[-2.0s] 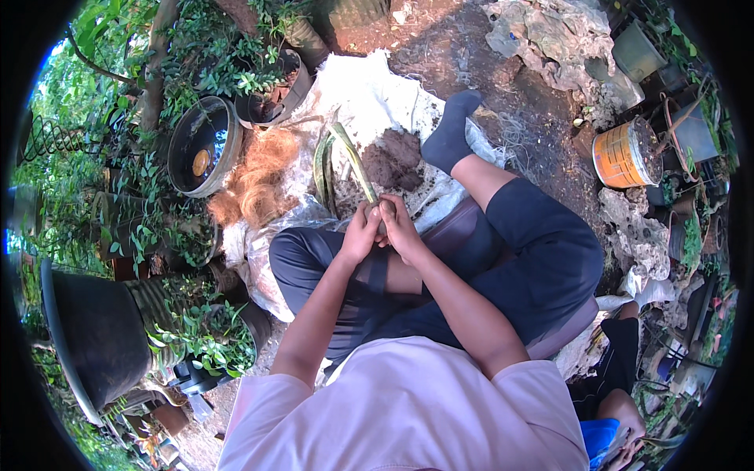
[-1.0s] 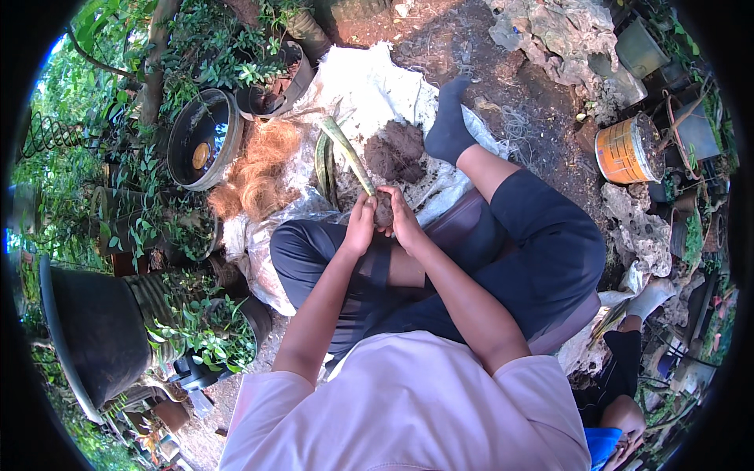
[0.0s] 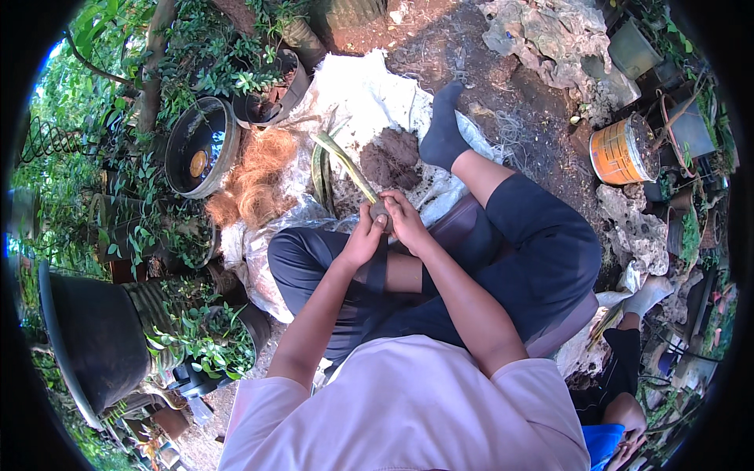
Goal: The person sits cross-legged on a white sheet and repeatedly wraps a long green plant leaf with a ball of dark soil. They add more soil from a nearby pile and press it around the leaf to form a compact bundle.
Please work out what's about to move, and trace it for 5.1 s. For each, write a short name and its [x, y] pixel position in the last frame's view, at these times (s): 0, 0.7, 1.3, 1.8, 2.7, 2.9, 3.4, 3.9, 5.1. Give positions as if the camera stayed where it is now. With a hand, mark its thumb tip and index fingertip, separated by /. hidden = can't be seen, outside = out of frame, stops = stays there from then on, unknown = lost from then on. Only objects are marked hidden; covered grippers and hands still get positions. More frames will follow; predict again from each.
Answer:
long green leaf with soil ball: [376, 204] [378, 205] [371, 201] [378, 204] [365, 205] stops
left hand: [382, 216]/[374, 201] [377, 211]/[375, 192] [354, 199]/[380, 201] [359, 203]/[383, 213] [348, 200]/[366, 194] [343, 197]/[361, 192] [341, 195]/[365, 197] stops
right hand: [386, 201]/[379, 199] [390, 191]/[384, 178] [387, 192]/[376, 189] [378, 204]/[381, 196] [372, 212]/[374, 192] [385, 200]/[380, 191] [394, 139]/[385, 138] [380, 177]/[374, 158] [389, 188]/[385, 160]

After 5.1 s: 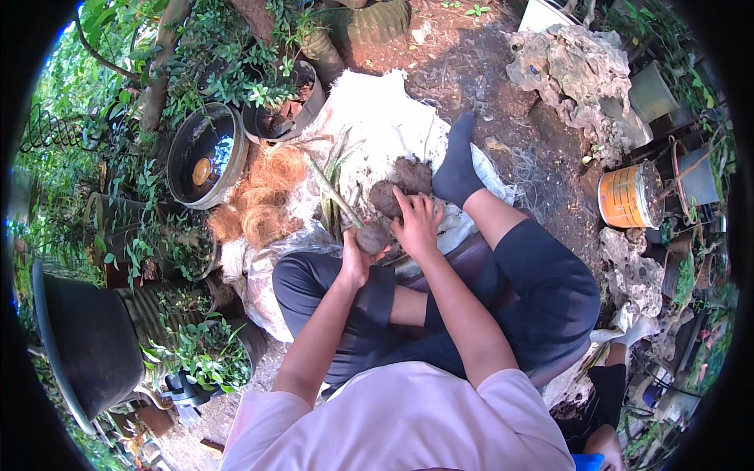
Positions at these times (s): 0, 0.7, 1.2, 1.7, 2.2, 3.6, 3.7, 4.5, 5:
long green leaf with soil ball: [370, 234] [373, 234] [374, 236] [376, 235] [376, 236] [378, 240] [378, 240] [380, 233] [385, 238]
left hand: [351, 227]/[374, 224] [353, 227]/[376, 223] [357, 228]/[380, 224] [358, 227]/[380, 223] [359, 226]/[380, 223] [360, 230]/[381, 226] [359, 228]/[381, 226] [364, 221]/[385, 223] [369, 223]/[386, 225]
right hand: [398, 219]/[398, 190] [410, 214]/[411, 202] [407, 219]/[401, 193] [413, 222]/[403, 190] [430, 222]/[420, 208] [414, 231]/[399, 207] [417, 233]/[399, 206] [414, 204]/[405, 192] [402, 237]/[401, 229]

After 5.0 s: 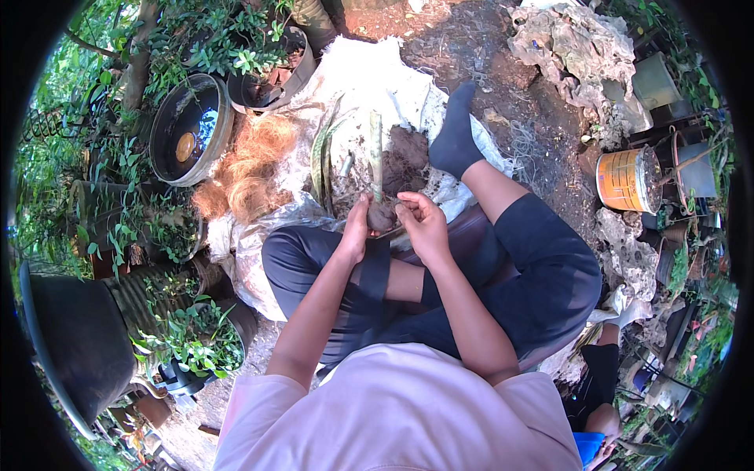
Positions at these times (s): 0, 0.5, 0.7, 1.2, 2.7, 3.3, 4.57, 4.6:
long green leaf with soil ball: [379, 210] [384, 208] [381, 208] [380, 215] [395, 208] [399, 217] [395, 235] [394, 235]
left hand: [362, 194]/[379, 196] [371, 207]/[379, 197] [378, 212]/[377, 198] [358, 204]/[375, 198] [362, 204]/[375, 187] [408, 261]/[383, 190] [374, 223]/[385, 214] [375, 222]/[386, 216]
right hand: [398, 209]/[397, 200] [386, 213]/[396, 195] [387, 213]/[391, 195] [370, 231]/[382, 196] [385, 237]/[399, 183] [379, 247]/[398, 195] [406, 235]/[400, 211] [407, 235]/[400, 212]

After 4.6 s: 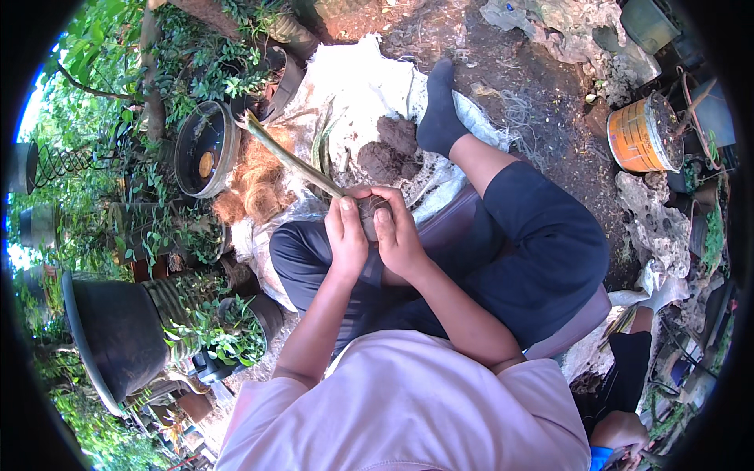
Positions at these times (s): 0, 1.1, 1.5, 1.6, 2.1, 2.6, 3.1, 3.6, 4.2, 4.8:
long green leaf with soil ball: [366, 212] [363, 231] [365, 232] [366, 233] [350, 217] [366, 223] [360, 223] [364, 218] [359, 196] [367, 201]
left hand: [344, 201]/[362, 196] [306, 220]/[358, 209] [304, 223]/[359, 214] [304, 224]/[357, 213] [290, 206]/[339, 195] [317, 226]/[345, 187] [318, 223]/[352, 192] [342, 207]/[378, 204] [336, 179]/[359, 180] [347, 180]/[362, 185]
right hand: [373, 210]/[370, 190] [393, 213]/[367, 193] [397, 224]/[368, 207] [399, 224]/[370, 213] [361, 219]/[355, 201] [381, 211]/[370, 204] [365, 225]/[366, 208] [359, 222]/[364, 209] [414, 137]/[409, 140] [383, 183]/[400, 156]

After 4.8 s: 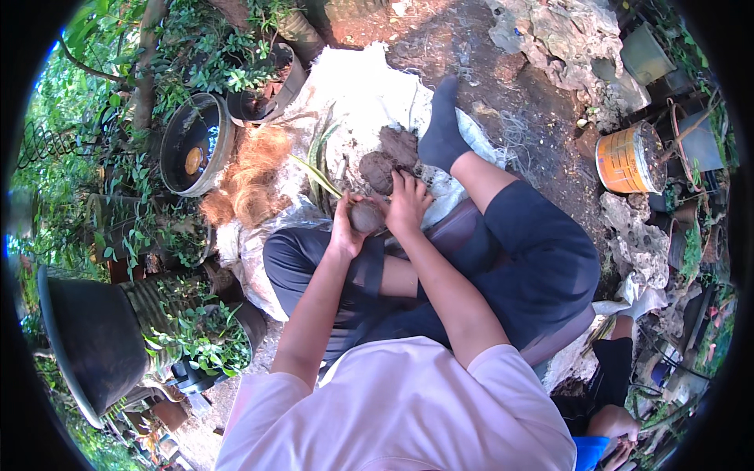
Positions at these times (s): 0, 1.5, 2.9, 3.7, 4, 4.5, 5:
long green leaf with soil ball: [363, 214] [365, 218] [372, 226] stops
small clump of dark soil: hidden hidden hidden hidden hidden [390, 182] [402, 171]
left hand: [344, 192]/[359, 198] [359, 198]/[366, 205] [366, 197]/[375, 196] [379, 203]/[377, 197] [380, 204]/[375, 196] [380, 202]/[375, 197] [371, 197]/[372, 198]
right hand: [379, 197]/[398, 171] [427, 142]/[419, 170] [375, 180]/[390, 172] [375, 182]/[395, 167] [380, 181]/[395, 174] [390, 175]/[395, 173] [408, 159]/[405, 164]

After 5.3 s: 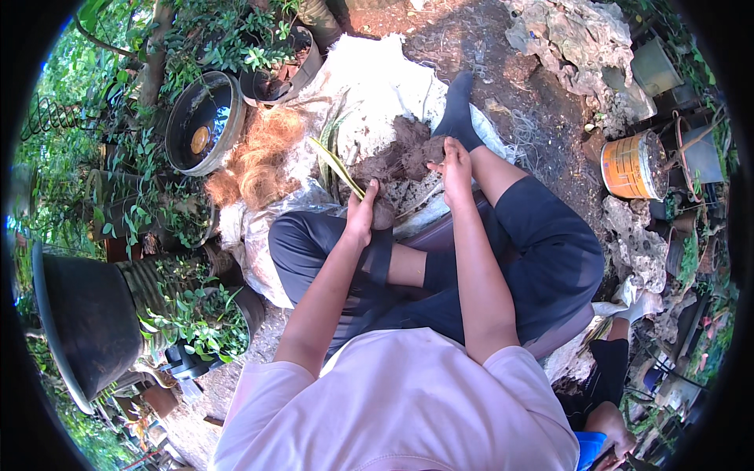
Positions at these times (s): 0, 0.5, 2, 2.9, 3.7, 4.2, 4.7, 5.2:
long green leaf with soil ball: [381, 212] [381, 212] [383, 224] [373, 149] [354, 188] [377, 203] [393, 213] [378, 214]
small clump of dark soil: [435, 150] [440, 137] [453, 127] [447, 155] [374, 137] stops
left hand: [374, 181]/[372, 184] [376, 182]/[377, 184] [390, 196]/[385, 189] [389, 152]/[371, 134] [355, 156]/[362, 147] [381, 175]/[389, 178] [396, 192]/[397, 199] [365, 183]/[376, 192]
right hand: [449, 137]/[438, 141] [451, 130]/[443, 125] [460, 120]/[455, 134] [449, 140]/[446, 152] [384, 157]/[387, 158] [384, 184]/[393, 180] [408, 206]/[418, 201] [401, 204]/[404, 194]

